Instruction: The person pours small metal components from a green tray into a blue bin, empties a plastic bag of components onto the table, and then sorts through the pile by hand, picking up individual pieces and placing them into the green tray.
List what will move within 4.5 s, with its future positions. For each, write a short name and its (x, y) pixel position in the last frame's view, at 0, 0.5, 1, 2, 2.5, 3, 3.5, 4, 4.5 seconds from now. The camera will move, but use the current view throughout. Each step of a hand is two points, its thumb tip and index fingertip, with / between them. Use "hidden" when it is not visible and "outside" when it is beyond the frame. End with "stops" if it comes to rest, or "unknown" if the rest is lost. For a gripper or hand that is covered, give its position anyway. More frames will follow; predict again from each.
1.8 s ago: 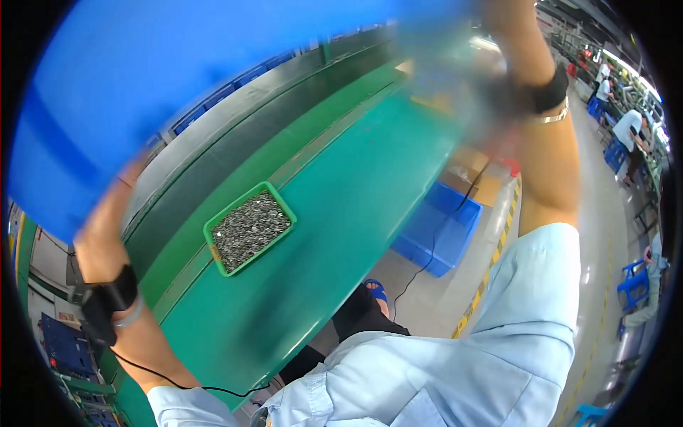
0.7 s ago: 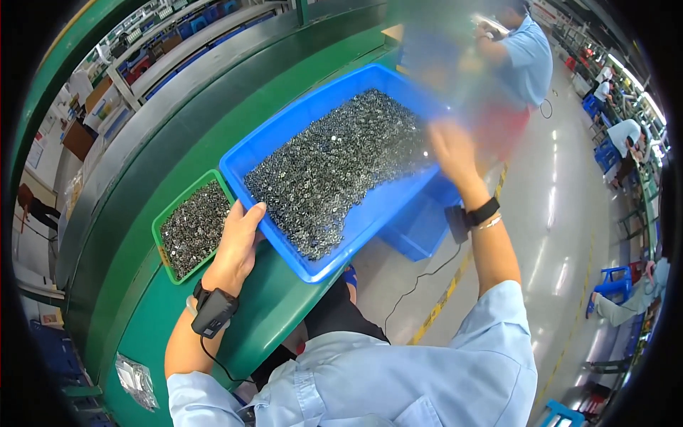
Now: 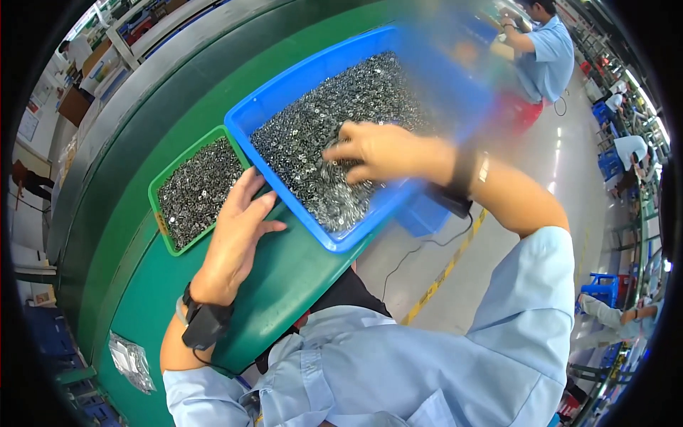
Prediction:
green plastic tray: (200, 190) (200, 190) (196, 192) (190, 166) (344, 46) (403, 17) (307, 23) (148, 249) (188, 295)
left hand: (265, 194)/(260, 169) (147, 228)/(150, 223) (167, 211)/(170, 213) (125, 161)/(135, 155) (284, 42)/(275, 11) (287, 48)/(319, 2) (194, 91)/(186, 36) (119, 283)/(119, 264) (165, 313)/(167, 301)
right hand: (354, 171)/(339, 147) (406, 139)/(401, 133) (412, 125)/(409, 124) (394, 152)/(391, 134) (410, 134)/(406, 104) (380, 127)/(386, 104) (364, 151)/(358, 120) (451, 188)/(454, 169) (390, 228)/(395, 209)

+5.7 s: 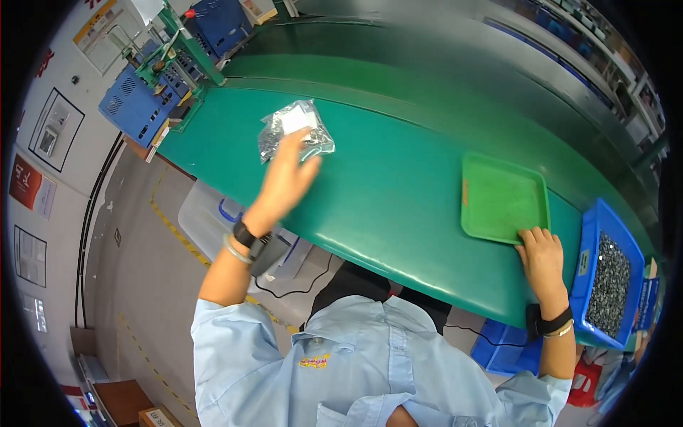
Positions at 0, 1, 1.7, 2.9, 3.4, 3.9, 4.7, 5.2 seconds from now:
large clear plastic bag with white label: (297, 132) (289, 124) (305, 118) (390, 163) (399, 169) (384, 175) (394, 185) (392, 185)
batch of small metal components: (290, 139) (284, 124) (299, 124) (387, 191) (396, 198) (381, 189) (394, 204) (389, 211)
left hand: (320, 163)/(312, 131) (259, 147)/(254, 118) (295, 91)/(313, 94) (389, 159)/(399, 140) (400, 170)/(399, 158) (375, 144)/(380, 145) (388, 166)/(383, 170) (400, 164)/(392, 165)
right hand: (520, 251)/(525, 237) (314, 153)/(310, 144) (319, 88)/(332, 83) (401, 151)/(400, 137) (415, 165)/(409, 149) (421, 165)/(420, 158) (405, 168)/(406, 162) (405, 166)/(409, 164)

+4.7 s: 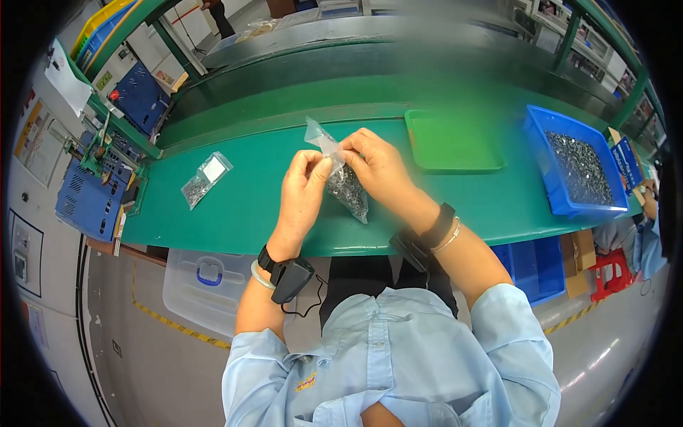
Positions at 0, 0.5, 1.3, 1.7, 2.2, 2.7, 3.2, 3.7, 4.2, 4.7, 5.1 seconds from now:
large clear plastic bag with white label: (340, 173) (340, 175) (332, 154) (313, 167) (322, 160) (310, 162) (310, 162) (314, 154) (311, 151) (318, 145) (320, 133)
batch of small metal components: (347, 187) (348, 196) (343, 177) (320, 184) (332, 178) (315, 172) (317, 178) (315, 167) (316, 165) (318, 156) (319, 148)
left hand: (329, 161)/(327, 168) (339, 157)/(333, 161) (330, 145)/(322, 153) (310, 155)/(301, 153) (305, 150)/(308, 145) (290, 156)/(288, 148) (300, 138)/(292, 126) (297, 130)/(298, 119) (295, 139)/(289, 135) (297, 132)/(296, 120) (295, 128)/(301, 112)
right hand: (345, 158)/(343, 153) (344, 157)/(347, 154) (332, 138)/(335, 130) (316, 145)/(320, 142) (316, 135)/(321, 130) (313, 133)/(317, 131) (316, 146)/(319, 136) (332, 155)/(333, 145) (320, 153)/(324, 150) (332, 157)/(331, 156) (340, 145)/(336, 146)

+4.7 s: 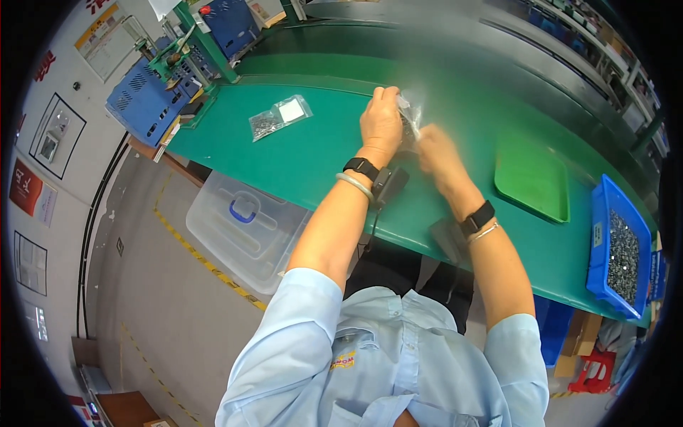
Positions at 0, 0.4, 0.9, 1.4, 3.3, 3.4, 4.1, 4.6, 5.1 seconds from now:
large clear plastic bag with white label: (408, 124) (413, 113) (439, 137) (421, 146) (415, 134) (414, 131) (411, 129) (417, 125) (423, 125)
batch of small metal components: (412, 134) (416, 125) (441, 152) (420, 145) (420, 139) (419, 140) (417, 143) (421, 147) (430, 150)
left hand: (391, 103)/(394, 92) (391, 99)/(402, 86) (423, 151)/(438, 134) (389, 131)/(388, 136) (376, 98)/(379, 97) (373, 97)/(376, 96) (367, 97)/(371, 97) (369, 102)/(374, 102) (381, 86)/(386, 86)
right hand: (418, 141)/(417, 140) (428, 133)/(424, 133) (453, 122)/(444, 122) (429, 115)/(436, 124) (439, 128)/(439, 129) (439, 125)/(439, 126) (443, 132)/(446, 132) (457, 129)/(458, 134) (464, 143)/(465, 148)

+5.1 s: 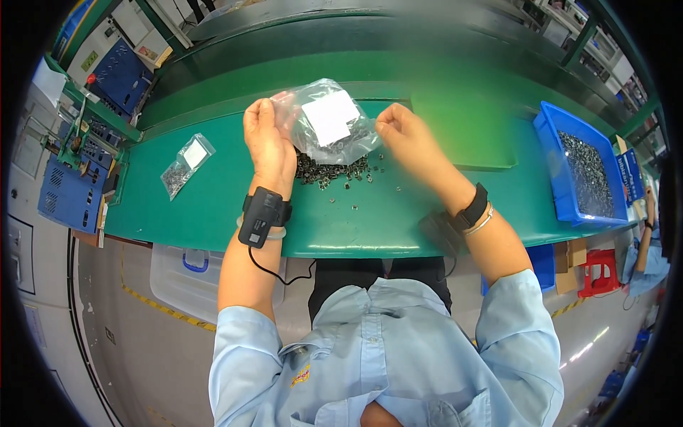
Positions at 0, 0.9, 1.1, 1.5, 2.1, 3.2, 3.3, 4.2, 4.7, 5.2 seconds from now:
large clear plastic bag with white label: (327, 122) (340, 110) (339, 121) (339, 119) (346, 127) (361, 99) (361, 99) (236, 92) (240, 110) (249, 123)
white printed paper slip: hidden (338, 179) (338, 179) (338, 179) (338, 179) (338, 179) (338, 179) (338, 179) (333, 179) (350, 155)
white printed paper slip: hidden (341, 131) (341, 139) (341, 135) hidden hidden hidden (356, 116) (347, 183) (360, 154)
left hand: (269, 98)/(275, 95) (272, 92)/(278, 88) (275, 100)/(280, 96) (275, 97)/(280, 94) (292, 94)/(297, 93) (290, 93)/(293, 85) (291, 95)/(291, 85) (203, 121)/(207, 115) (214, 137)/(216, 131) (220, 147)/(222, 137)
right hand: (378, 125)/(380, 129) (395, 120)/(396, 122) (393, 129)/(394, 131) (395, 130)/(395, 130) (390, 124)/(392, 128) (415, 113)/(413, 113) (416, 114)/(414, 114) (362, 113)/(363, 106) (341, 180)/(336, 168) (358, 153)/(356, 139)

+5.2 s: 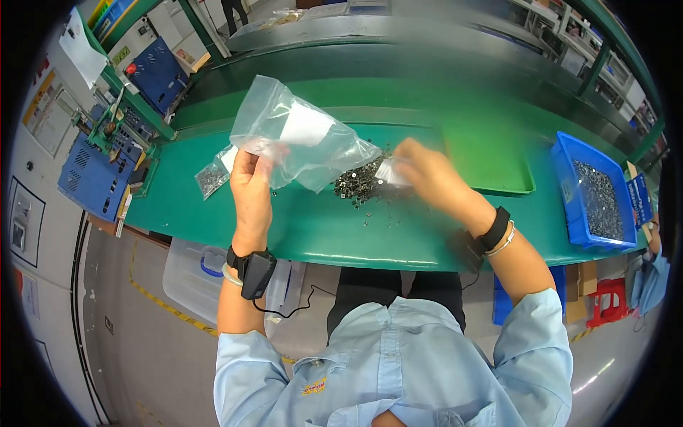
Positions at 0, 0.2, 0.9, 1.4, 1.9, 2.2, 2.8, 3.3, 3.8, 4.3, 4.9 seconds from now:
large clear plastic bag with white label: (299, 135) (320, 123) (406, 182) (450, 202) (506, 281) (498, 298) (530, 306) (597, 276) hidden hidden hidden
white printed paper slip: (392, 172) (425, 139) (445, 151) hidden hidden hidden hidden hidden hidden hidden hidden
white printed paper slip: (397, 174) (428, 143) (434, 145) hidden hidden hidden hidden hidden hidden hidden hidden
left hand: (269, 152)/(271, 144) (284, 146)/(286, 136) (372, 166)/(377, 162) (434, 191)/(437, 182) (499, 311)/(499, 308) (498, 301)/(499, 301) (530, 286)/(547, 283) (511, 273)/(525, 267) (512, 271)/(527, 269) (444, 269)/(471, 234) (388, 194)/(374, 153)
right hand: (395, 172)/(394, 160) (427, 137)/(421, 124) (425, 141)/(422, 128) (460, 178)/(458, 169) (480, 293)/(480, 288) (486, 303)/(486, 291) (520, 323)/(526, 318) (591, 290)/(596, 288) (534, 280)/(533, 277) (508, 321)/(504, 311) (474, 202)/(469, 181)

